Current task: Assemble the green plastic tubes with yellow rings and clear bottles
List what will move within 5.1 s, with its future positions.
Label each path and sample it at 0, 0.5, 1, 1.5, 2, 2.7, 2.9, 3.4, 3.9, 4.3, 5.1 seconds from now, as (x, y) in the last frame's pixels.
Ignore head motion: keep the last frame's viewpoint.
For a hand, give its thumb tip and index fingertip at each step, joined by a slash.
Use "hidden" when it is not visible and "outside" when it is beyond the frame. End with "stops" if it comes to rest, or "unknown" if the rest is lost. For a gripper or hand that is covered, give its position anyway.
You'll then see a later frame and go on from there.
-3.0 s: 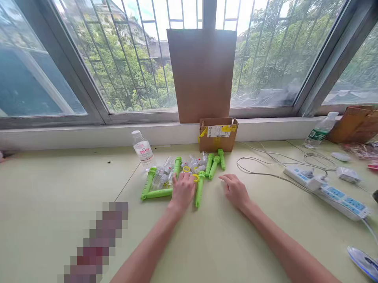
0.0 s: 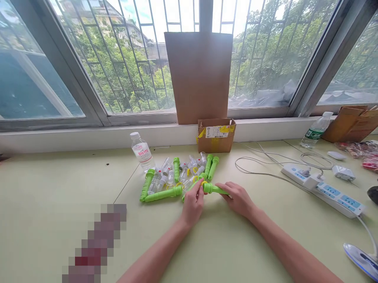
green plastic tube: (216, 189) (217, 191) (219, 194) (218, 194) (217, 196) (216, 196) (215, 195) (212, 199) (214, 201) (213, 199) (211, 198)
yellow plastic ring: (204, 185) (206, 186) (211, 188) (208, 186) (219, 190) (217, 189) (219, 190) (224, 189) (223, 187) (217, 190) (216, 190)
left hand: (203, 187)/(206, 179) (209, 192)/(208, 182) (210, 196)/(213, 183) (211, 193)/(211, 185) (218, 198)/(212, 182) (215, 194)/(218, 188) (217, 197)/(219, 190) (219, 203)/(215, 193) (219, 206)/(213, 196) (218, 203)/(213, 192) (215, 200)/(215, 186)
right hand: (223, 192)/(216, 187) (219, 194)/(214, 186) (218, 197)/(212, 183) (213, 199)/(211, 182) (215, 200)/(217, 195) (218, 200)/(214, 195) (219, 200)/(216, 197) (227, 193)/(220, 189) (224, 187)/(219, 181) (218, 193)/(212, 187) (216, 194)/(219, 196)

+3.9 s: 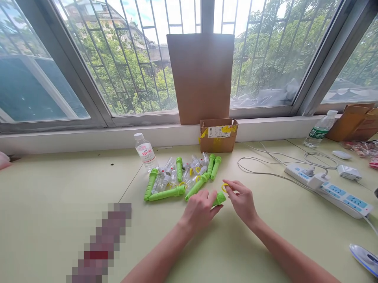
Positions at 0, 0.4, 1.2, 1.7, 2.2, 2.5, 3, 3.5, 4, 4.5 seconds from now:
green plastic tube: (216, 200) (216, 199) (214, 197) (210, 197) (206, 209) (207, 209) (207, 209) (206, 209) (206, 210) (215, 191)
yellow plastic ring: (225, 187) (219, 190) (219, 190) (217, 189) (218, 190) (218, 189) (217, 188) (217, 189) (217, 189) (227, 181)
left hand: (221, 205)/(216, 196) (221, 203)/(216, 192) (218, 200)/(217, 186) (219, 196)/(217, 185) (218, 194)/(217, 188) (218, 194)/(218, 188) (217, 192)/(218, 187) (213, 190)/(218, 191) (218, 196)/(213, 195) (219, 197)/(213, 195)
right hand: (226, 187)/(222, 181) (221, 193)/(214, 187) (219, 194)/(221, 195) (217, 199)/(220, 192) (217, 200)/(221, 194) (217, 200)/(222, 194) (217, 199)/(222, 195) (215, 201)/(221, 195) (217, 201)/(222, 196) (224, 190)/(231, 186)

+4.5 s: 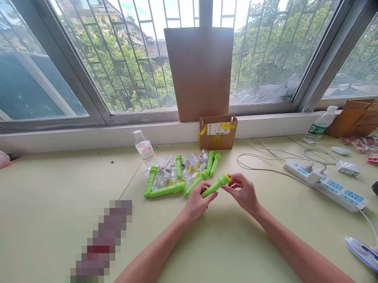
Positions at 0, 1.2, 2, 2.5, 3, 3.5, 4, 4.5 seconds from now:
green plastic tube: (214, 187) (214, 191) (213, 195) (214, 190) (213, 194) (214, 190) (213, 194) (214, 194)
left hand: (218, 193)/(213, 192) (213, 185)/(217, 198) (216, 188)/(217, 198) (220, 194)/(212, 195) (217, 190)/(218, 200) (222, 196)/(217, 195) (219, 192)/(220, 197) (216, 189)/(221, 196)

